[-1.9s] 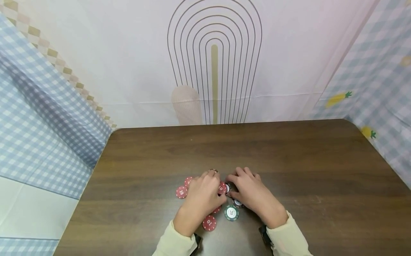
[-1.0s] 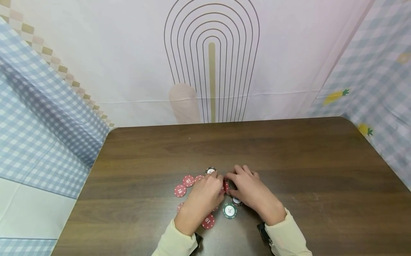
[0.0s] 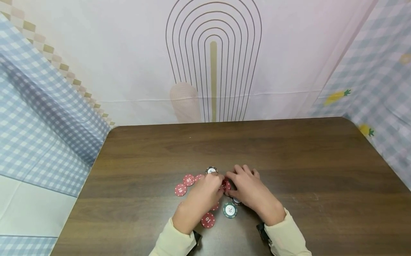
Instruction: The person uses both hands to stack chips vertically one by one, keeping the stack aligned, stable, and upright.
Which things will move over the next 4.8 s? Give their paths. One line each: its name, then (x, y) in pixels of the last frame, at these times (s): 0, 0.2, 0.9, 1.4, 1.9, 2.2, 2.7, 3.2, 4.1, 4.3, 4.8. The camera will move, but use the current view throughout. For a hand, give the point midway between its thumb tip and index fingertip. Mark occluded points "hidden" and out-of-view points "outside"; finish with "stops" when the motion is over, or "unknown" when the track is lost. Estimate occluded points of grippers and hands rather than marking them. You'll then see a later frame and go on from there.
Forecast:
red poker chip: (189, 180) (189, 180) (189, 180) (189, 180) (189, 179) (188, 179) (189, 179) (188, 178) (197, 174) (200, 173) (209, 179)
left hand: (223, 187) (222, 183) (201, 164) (191, 166) (191, 180) (190, 183) (190, 183) (189, 183) (197, 178) (201, 177) (211, 178)

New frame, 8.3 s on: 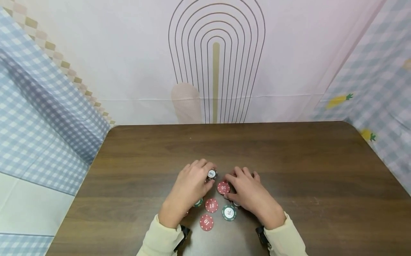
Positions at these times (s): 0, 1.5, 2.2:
left hand: (216, 176) (212, 177) (210, 182)

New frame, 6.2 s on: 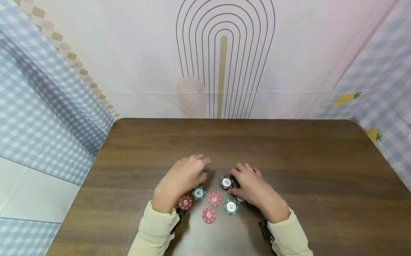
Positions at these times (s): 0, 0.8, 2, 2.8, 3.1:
red poker chip: (182, 183) (182, 183) (188, 182) (189, 179) (192, 177)
left hand: (210, 169) (186, 180) (187, 188) (187, 187) (190, 186)

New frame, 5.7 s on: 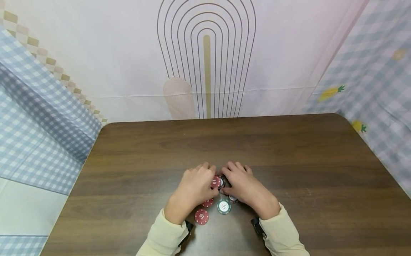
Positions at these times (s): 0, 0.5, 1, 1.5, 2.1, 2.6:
left hand: (215, 183) (218, 182) (217, 181) (206, 168) (197, 168) (196, 175)

